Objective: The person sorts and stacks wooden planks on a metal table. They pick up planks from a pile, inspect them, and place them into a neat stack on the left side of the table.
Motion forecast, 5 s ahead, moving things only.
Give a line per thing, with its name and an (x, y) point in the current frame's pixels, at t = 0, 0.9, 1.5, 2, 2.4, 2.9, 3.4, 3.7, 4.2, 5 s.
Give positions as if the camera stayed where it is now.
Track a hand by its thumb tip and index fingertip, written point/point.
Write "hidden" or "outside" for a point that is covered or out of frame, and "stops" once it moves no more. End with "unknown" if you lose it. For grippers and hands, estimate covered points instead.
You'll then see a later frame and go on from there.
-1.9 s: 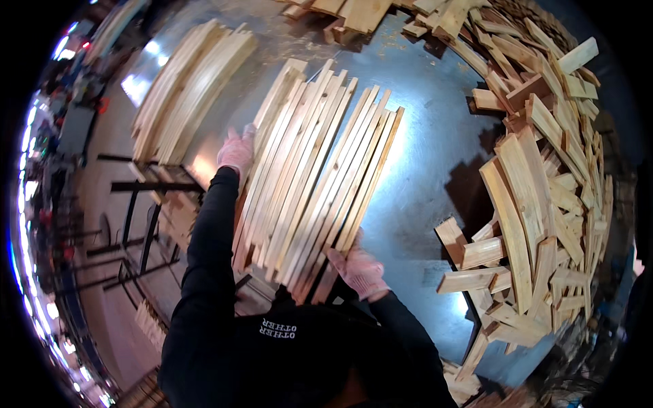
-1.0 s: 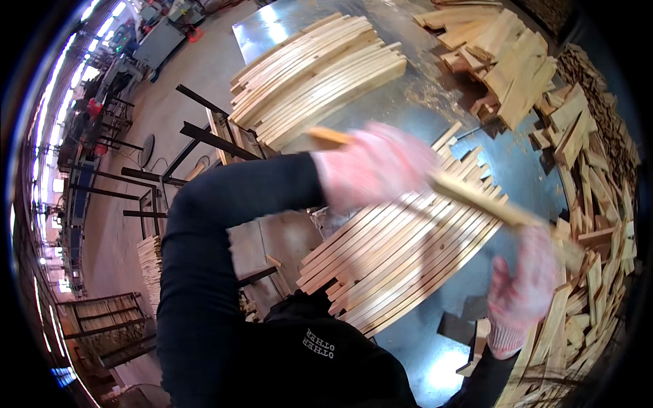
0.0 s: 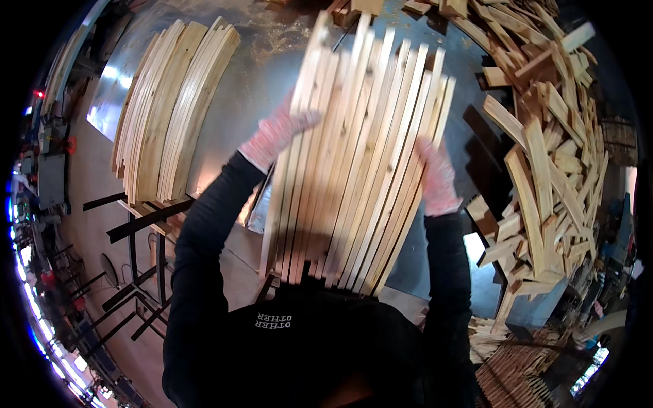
bundle of wooden planks: (355, 158) (428, 121) (428, 121) (428, 121) (428, 121) (402, 169) (344, 165) (260, 134) (189, 115) (164, 100)
pinkish wooden plank: hidden (369, 128) (306, 141) (320, 92) (344, 143) (317, 178) (286, 163) hidden hidden hidden
long pale wooden plank: hidden (330, 68) (330, 68) (333, 90) (352, 113) (319, 163) (292, 156) hidden hidden hidden
yellowish wooden plank: hidden (458, 242) (449, 198) (475, 163) (468, 173) (449, 204) (435, 151) stops
reddish wooden plank: hidden hidden hidden hidden (450, 138) (436, 173) (391, 191) (312, 168) (243, 141) (194, 127)
left hand: (322, 107)/(315, 81) (351, 89)/(360, 76) (337, 165)/(336, 138) (338, 130)/(305, 98) (366, 147)/(335, 121) (337, 199)/(311, 181) (307, 182)/(271, 165) (211, 147)/(184, 135) (139, 125)/(120, 114) (121, 125)/(108, 111)
right hand: (432, 137)/(429, 123) (465, 230)/(452, 235) (437, 206)/(454, 201) (465, 155)/(477, 153) (457, 171)/(451, 164) (430, 215)/(438, 198) (367, 220)/(380, 193) (284, 196)/(312, 164) (212, 170)/(237, 151) (181, 125)/(198, 120)

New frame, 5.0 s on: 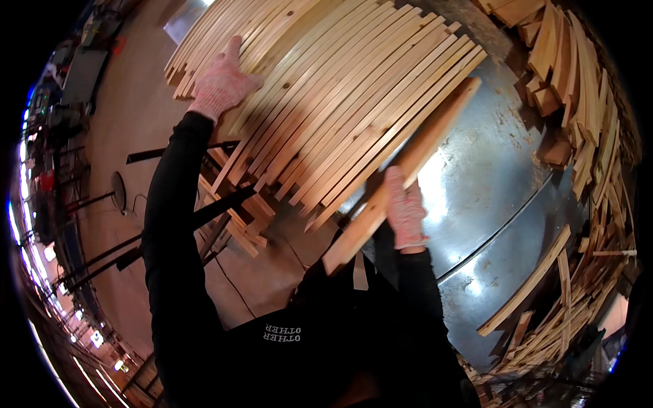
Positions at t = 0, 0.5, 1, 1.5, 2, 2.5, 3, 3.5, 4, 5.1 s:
yellowish wooden plank: (531, 280) (533, 277) (487, 255) (402, 149) hidden hidden hidden hidden hidden hidden
reddish wooden plank: (400, 175) (534, 278) (492, 260) (401, 149) hidden hidden hidden hidden hidden hidden
wide yellow wooden plank: hidden hidden (553, 357) (553, 357) (550, 353) (549, 363) (515, 344) (508, 322) (500, 325) (493, 257)
knotty wooden plank: hidden hidden hidden hidden hidden hidden (501, 302) (487, 277) (477, 271) (482, 243)
golden wooden plank: hidden hidden hidden hidden (570, 337) (570, 337) (570, 325) (516, 311) (501, 319) (501, 319)
left hand: (256, 78)/(233, 39) (358, 186)/(384, 149) (464, 285)/(458, 258) (358, 228)/(349, 201) (382, 205)/(382, 177) (517, 331)/(518, 313) (501, 292)/(504, 283) (494, 277)/(496, 269) (486, 277)/(480, 265) (440, 284)/(438, 266)
right hand: (388, 166)/(397, 160) (507, 270)/(529, 284) (476, 272)/(473, 258) (365, 187)/(394, 164) (527, 327)/(540, 336) (529, 335)/(543, 331) (561, 315)/(579, 305) (500, 321)/(514, 312) (473, 321)/(492, 307) (561, 311)/(564, 305)

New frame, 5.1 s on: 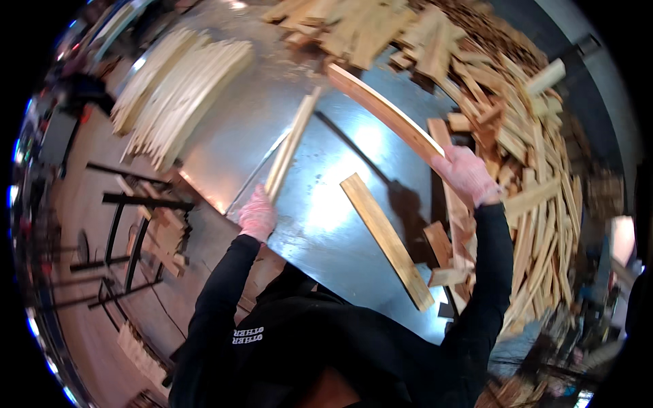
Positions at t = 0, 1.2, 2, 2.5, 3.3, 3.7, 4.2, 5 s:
wide yellow wooden plank: (294, 148) (284, 160) (298, 168) (283, 138) (190, 91) (190, 91) (190, 91) hidden
knotty wooden plank: (288, 148) (309, 169) (350, 176) (300, 179) (300, 179) (318, 175) (312, 174) (288, 164)
golden wooden plank: (388, 240) (378, 210) (379, 209) (379, 209) (369, 196) (329, 176) (323, 180) (296, 162)
broad tan wooden plank: (531, 196) (531, 196) (531, 196) (531, 196) (531, 196) (531, 196) (429, 194) (310, 154)
left hand: (272, 205)/(262, 187) (275, 213)/(268, 173) (288, 197)/(275, 183) (259, 158)/(261, 136) (226, 146)/(225, 124) (303, 213)/(294, 185) (304, 213)/(295, 192) (291, 214)/(266, 187)
right hand: (437, 161)/(447, 160) (377, 236)/(399, 220) (334, 188)/(373, 177) (335, 151)/(323, 112) (354, 210)/(369, 213) (325, 211)/(343, 199) (362, 234)/(398, 230) (433, 135)/(451, 113)

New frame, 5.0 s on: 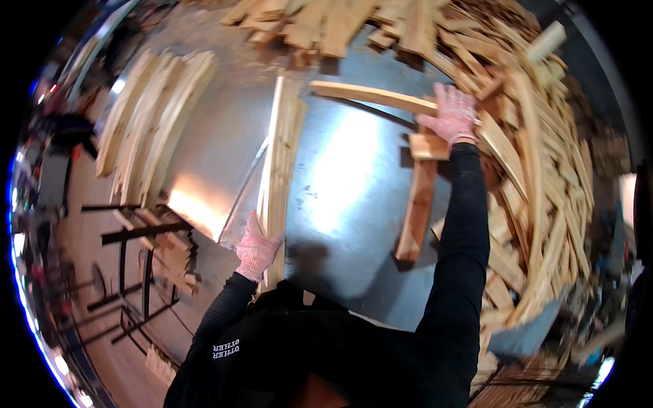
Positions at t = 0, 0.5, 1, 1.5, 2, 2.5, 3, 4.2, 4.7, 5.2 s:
knotty wooden plank: (273, 178) (289, 173) (296, 178) hidden hidden hidden hidden hidden hidden hidden
golden wooden plank: (280, 178) (292, 174) (299, 179) hidden hidden hidden hidden hidden hidden hidden
orange-brown wooden plank: (419, 199) (419, 199) (423, 124) (408, 197) (408, 197) (408, 197) (408, 197) (408, 197) (408, 197) (317, 192)
smooth wooden plank: (418, 104) (339, 177) (313, 175) (293, 186) hidden hidden hidden hidden hidden hidden
small bundle of wooden planks: hidden hidden hidden (283, 174) (284, 173) (274, 196) (274, 196) (288, 181) (295, 189) (283, 178)
knotty tan wooden plank: hidden (406, 196) (406, 196) (406, 196) (387, 225) (250, 191) (142, 151) (157, 136) hidden hidden
light wooden plank: hidden hidden hidden hidden (446, 101) (446, 101) (409, 92) (375, 207) (313, 196) (302, 186)
left hand: (285, 234)/(255, 210) (295, 226)/(268, 202) (300, 226)/(272, 199) (281, 238)/(247, 202) (276, 240)/(247, 204) (220, 217)/(211, 202) (146, 170)/(133, 157) (302, 249)/(273, 203) (292, 244)/(264, 200) (281, 240)/(255, 198)
right hand: (426, 118)/(442, 90) (342, 206)/(339, 197) (424, 110)/(423, 122) (311, 195)/(328, 189) (379, 232)/(406, 226) (363, 109)/(370, 80) (441, 122)/(441, 121) (344, 241)/(367, 240) (301, 252)/(312, 240) (311, 225)/(323, 217)

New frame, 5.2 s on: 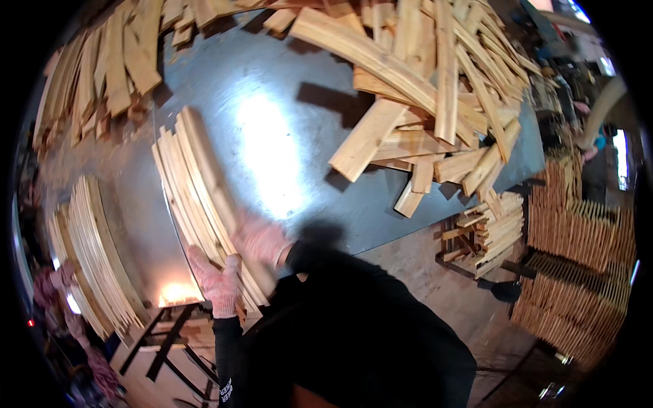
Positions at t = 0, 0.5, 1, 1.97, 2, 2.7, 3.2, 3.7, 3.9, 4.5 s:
orange-brown wooden plank: (219, 199) (290, 235) hidden hidden hidden hidden hidden hidden hidden hidden
small bundle of wooden planks: (199, 209) (199, 224) (199, 224) (199, 224) (199, 224) (189, 231) (186, 237) (186, 237) (186, 237) (200, 224)
grained wooden plank: (377, 63) (388, 79) (385, 123) (198, 222) (198, 222) (198, 222) (198, 222) (198, 222) (198, 222) hidden
salmon wooden plank: hidden hidden hidden (274, 213) (286, 203) (269, 195) (217, 214) (103, 270) (106, 282) (106, 282)
narrow brown wooden plank: (446, 66) (447, 67) (514, 96) (282, 181) (287, 183) (244, 174) (214, 161) (250, 163) (239, 173) (206, 222)
left hand: (237, 256)/(192, 245) (261, 201)/(226, 173) (365, 154)/(361, 111) (280, 225)/(280, 218) (286, 223)/(279, 217) (236, 261)/(209, 256) (245, 252)/(217, 225) (126, 296)/(116, 298) (161, 264)/(144, 262) (194, 253)/(172, 252)
right hand: (244, 224)/(250, 209) (436, 117)/(462, 101) (483, 168)/(497, 145) (308, 232)/(299, 214) (306, 236)/(298, 217) (283, 233)/(278, 216) (259, 225)/(254, 210) (269, 220)/(275, 207) (263, 237)/(260, 226) (261, 296)/(247, 274)

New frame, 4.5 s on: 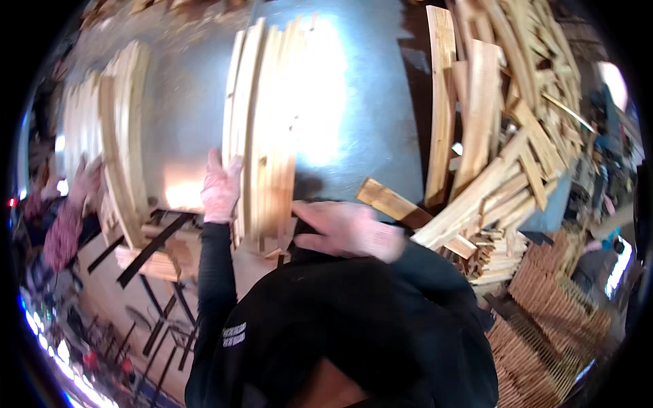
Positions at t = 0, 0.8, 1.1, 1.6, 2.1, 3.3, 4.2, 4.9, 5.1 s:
amber wooden plank: (408, 212) (416, 217) (410, 237) (369, 254) (346, 180) (303, 129) hidden hidden hidden
pink-brown wooden plank: hidden hidden hidden (462, 162) (462, 162) (386, 157) hidden hidden hidden
cream wooden plank: hidden (495, 169) (516, 143) (544, 189) (544, 189) hidden hidden hidden hidden
wooden plank with dark knots: hidden hidden hidden hidden (479, 183) (415, 126) (505, 242) (488, 231) (496, 223)
left hand: (241, 160)/(211, 152) (390, 214)/(403, 196) (359, 247)/(377, 211) (322, 285)/(313, 254) (335, 224)/(319, 214) (304, 202)/(266, 181) (461, 244)/(474, 213) (456, 161)/(447, 137) (469, 159)/(458, 141)
right hand: (317, 232)/(311, 204) (485, 179)/(494, 185) (514, 141)/(513, 149) (453, 140)/(483, 118) (461, 206)/(492, 203) (355, 170)/(362, 164) (489, 275)/(514, 268) (502, 228)/(500, 230) (507, 229)/(506, 228)

